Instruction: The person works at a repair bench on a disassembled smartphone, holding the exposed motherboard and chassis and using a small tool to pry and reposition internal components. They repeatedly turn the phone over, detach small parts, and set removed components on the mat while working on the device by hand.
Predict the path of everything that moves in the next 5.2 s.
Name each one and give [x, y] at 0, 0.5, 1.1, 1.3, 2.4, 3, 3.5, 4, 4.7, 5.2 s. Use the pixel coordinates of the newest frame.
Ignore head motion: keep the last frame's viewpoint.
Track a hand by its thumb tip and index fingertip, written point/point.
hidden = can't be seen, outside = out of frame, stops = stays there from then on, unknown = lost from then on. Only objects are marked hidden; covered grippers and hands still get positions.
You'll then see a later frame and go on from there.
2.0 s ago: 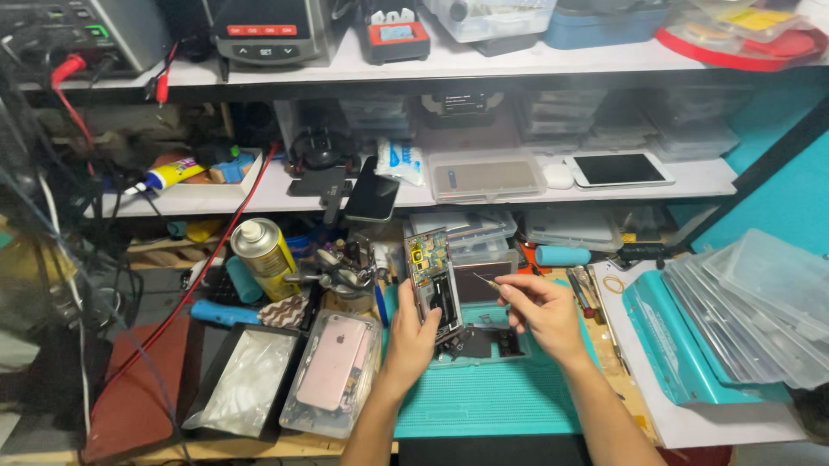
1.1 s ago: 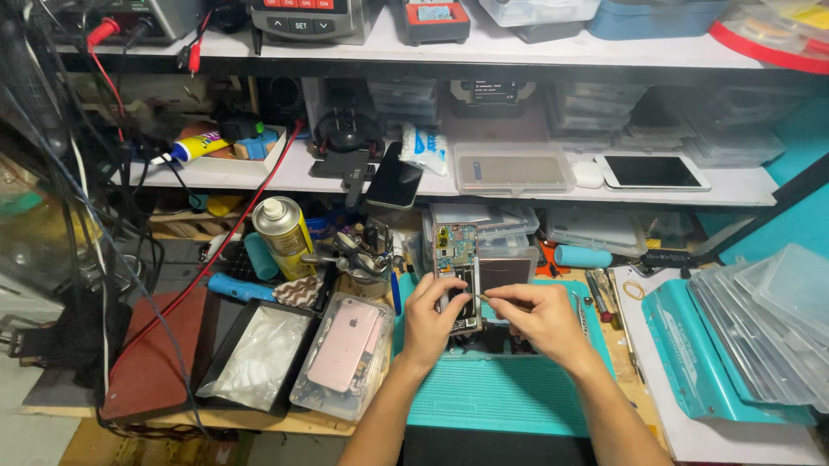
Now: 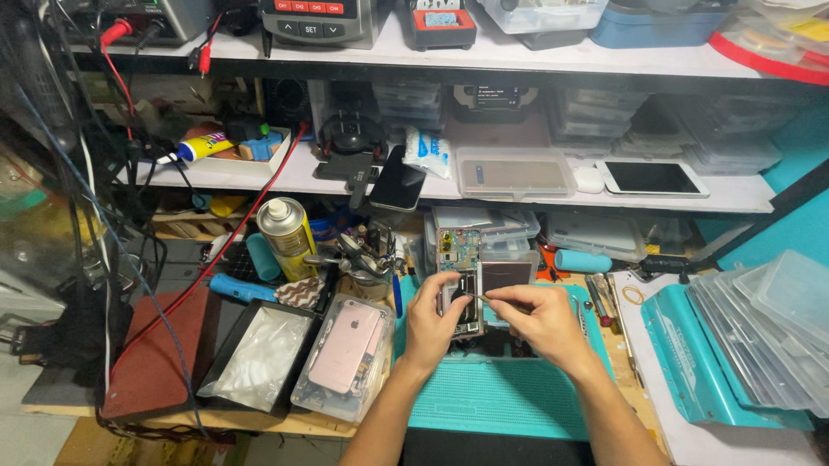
disassembled smartphone chassis: [460, 280] [432, 258] [422, 264] [423, 264] [432, 270] [424, 258] [423, 262] [419, 266] [424, 277] [429, 281]
small brass-handled screwdriver: [505, 303] [519, 305] [496, 301] [494, 300] [493, 298] [493, 285] [487, 287] [492, 287] [492, 295] [492, 301]
left hand: [467, 296]/[455, 273] [448, 289]/[423, 255] [449, 285]/[456, 278] [449, 287]/[455, 280] [459, 292]/[460, 289] [454, 278]/[458, 275] [455, 284]/[459, 284] [456, 284]/[459, 278] [456, 292]/[458, 285] [460, 295]/[462, 292]
right hand: [494, 305]/[489, 295] [511, 307]/[509, 293] [493, 309]/[490, 296] [490, 306]/[488, 295] [485, 300]/[487, 290] [483, 289]/[482, 276] [480, 281]/[483, 273] [483, 296]/[483, 280] [483, 290]/[486, 287] [483, 304]/[487, 290]

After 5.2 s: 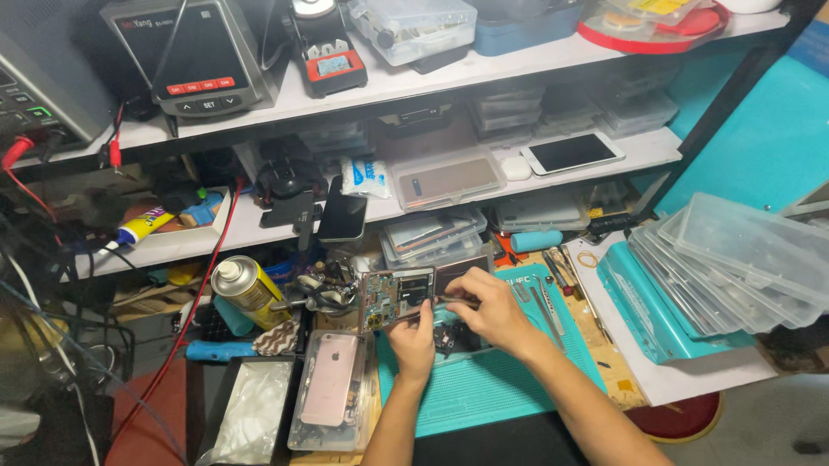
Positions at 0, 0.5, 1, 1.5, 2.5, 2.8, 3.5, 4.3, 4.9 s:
disassembled smartphone chassis: [398, 295] [398, 299] [397, 299] [392, 297] [381, 298] [386, 298] [391, 300] [392, 298] [398, 297]
small brass-handled screwdriver: [457, 300] [456, 300] [456, 300] [522, 286] [515, 273] [493, 279] [484, 290] stops
right hand: [449, 305]/[450, 291] [450, 302]/[452, 289] [449, 302]/[453, 296] [526, 277]/[505, 266] [502, 282]/[499, 279] [481, 285]/[481, 275] [469, 295]/[466, 288] [471, 297]/[469, 289] [468, 295]/[474, 276]

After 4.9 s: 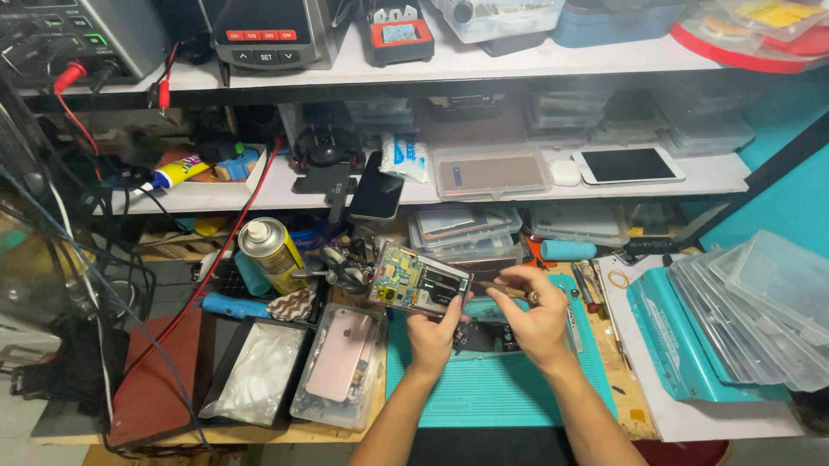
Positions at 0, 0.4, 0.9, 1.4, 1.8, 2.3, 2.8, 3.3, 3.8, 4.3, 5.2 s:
disassembled smartphone chassis: [420, 281] [430, 287] [426, 293] [425, 289] [426, 289] [423, 285] [421, 285] [424, 288] [428, 288] [425, 283] [407, 265]
small brass-handled screwdriver: [517, 291] [502, 289] [494, 289] [496, 290] [499, 287] [496, 290] [490, 289] [493, 289] [524, 283] [538, 303] [510, 295]
left hand: [459, 298]/[464, 293] [457, 301]/[458, 297] [452, 300]/[455, 299] [453, 298]/[455, 294] [455, 296]/[458, 296] [454, 295]/[456, 292] [450, 294]/[450, 291] [452, 295]/[453, 290] [449, 292]/[448, 288] [423, 303]/[416, 283] [431, 292]/[432, 285]
right hand: [494, 293]/[504, 275] [497, 293]/[500, 288] [491, 287]/[490, 284] [485, 293]/[488, 283] [492, 283]/[491, 280] [485, 288]/[487, 283] [480, 297]/[483, 278] [484, 286]/[486, 277] [511, 285]/[514, 277] [533, 311]/[532, 303] [502, 301]/[500, 289]

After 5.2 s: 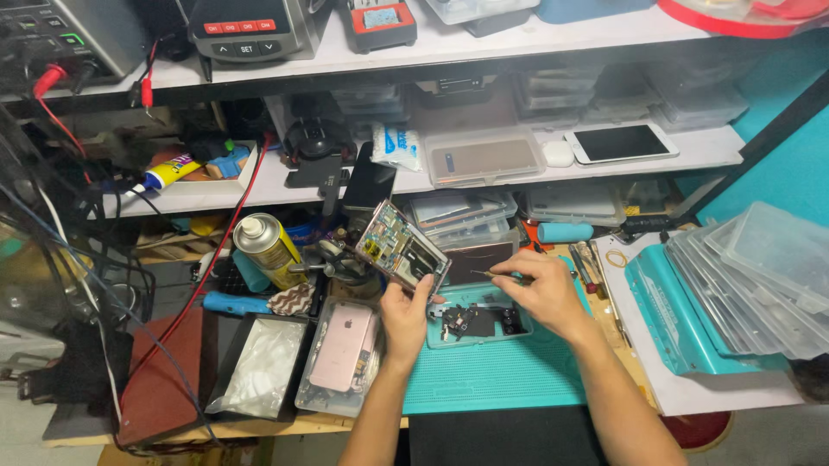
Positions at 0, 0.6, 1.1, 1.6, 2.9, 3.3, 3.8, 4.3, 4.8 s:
disassembled smartphone chassis: [403, 251] [433, 242] [432, 243] [429, 242] [426, 242] [424, 240] [418, 255] stops
small brass-handled screwdriver: [506, 276] [507, 289] [506, 290] [503, 289] [501, 291] [490, 287] [470, 287] [465, 289] [456, 288]
left hand: [428, 277]/[428, 270] [450, 264]/[451, 243] [451, 265]/[453, 245] [450, 265]/[450, 243] [452, 275]/[447, 249] [444, 270]/[448, 254] [437, 276]/[440, 288] [433, 277]/[436, 290] [432, 274]/[436, 283]
right hand: [499, 282]/[496, 270] [492, 293]/[487, 278] [490, 295]/[484, 280] [489, 294]/[483, 278] [487, 293]/[481, 278] [482, 292]/[476, 279] [462, 291]/[464, 280] [455, 296]/[456, 278] [457, 282]/[453, 282]

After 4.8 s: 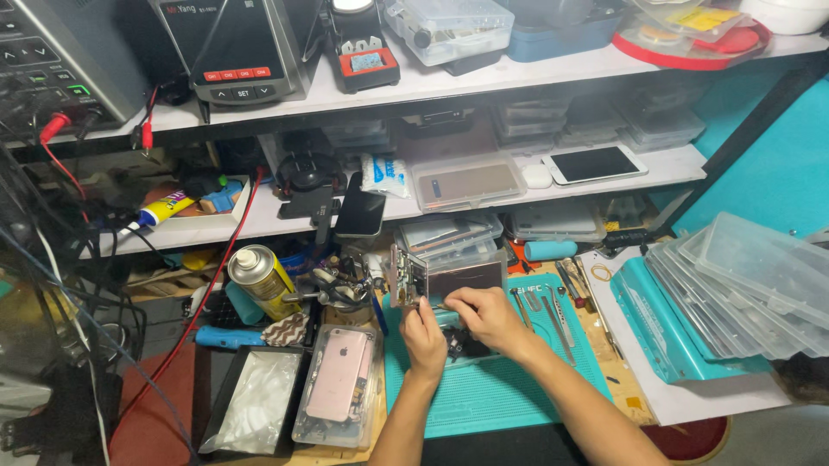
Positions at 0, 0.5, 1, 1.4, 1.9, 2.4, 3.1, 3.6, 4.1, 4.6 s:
disassembled smartphone chassis: [408, 276] [410, 274] [377, 277] [358, 287] [366, 283] [409, 269] [401, 269] stops
small brass-handled screwdriver: [449, 308] [455, 308] [477, 302] [485, 309] [487, 305] [494, 309] [489, 312] stops
left hand: [425, 296]/[430, 304] [424, 297]/[428, 302] [399, 295]/[402, 309] [382, 309]/[384, 309] [391, 308]/[394, 308] [431, 297]/[432, 276] [422, 295]/[423, 275] [422, 295]/[421, 272] [422, 295]/[422, 274] [442, 304]/[420, 272]
right hand: [450, 302]/[447, 303] [447, 316]/[447, 303] [471, 309]/[468, 299] [483, 317]/[481, 310] [481, 311]/[478, 303] [481, 314]/[473, 301] [476, 317]/[469, 306] stops

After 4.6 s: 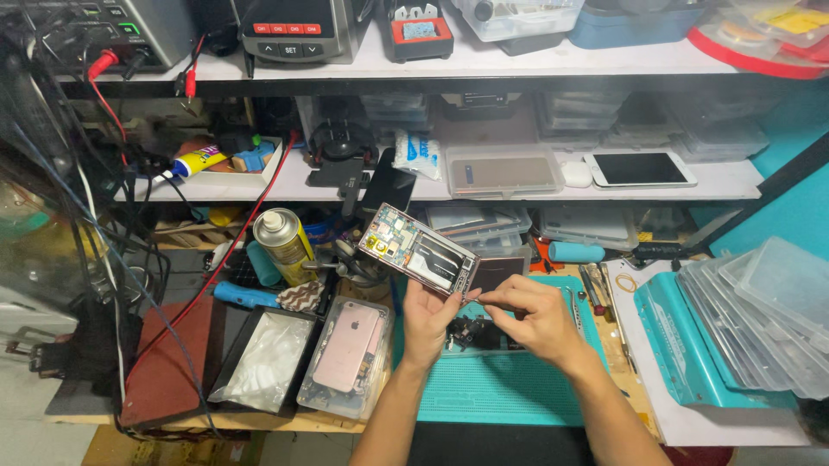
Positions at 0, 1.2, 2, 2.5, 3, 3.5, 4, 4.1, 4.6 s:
disassembled smartphone chassis: [417, 251] [417, 252] [416, 251] [443, 251] [436, 259] stops
small brass-handled screwdriver: [501, 306] [500, 309] [499, 306] [498, 299] [489, 297] [476, 296] [482, 298] [475, 297] [480, 302]
left hand: [458, 293]/[440, 257] [454, 292]/[437, 253] [454, 294]/[437, 258] [468, 293]/[463, 277] [466, 291]/[460, 280] [456, 287]/[452, 281] stops
right hand: [491, 310]/[484, 298] [487, 312]/[480, 298] [487, 309]/[480, 297] [495, 304]/[489, 293] [484, 301]/[484, 292] [475, 297]/[478, 291] [480, 304]/[482, 293] [478, 297]/[477, 293] [477, 312]/[479, 289]

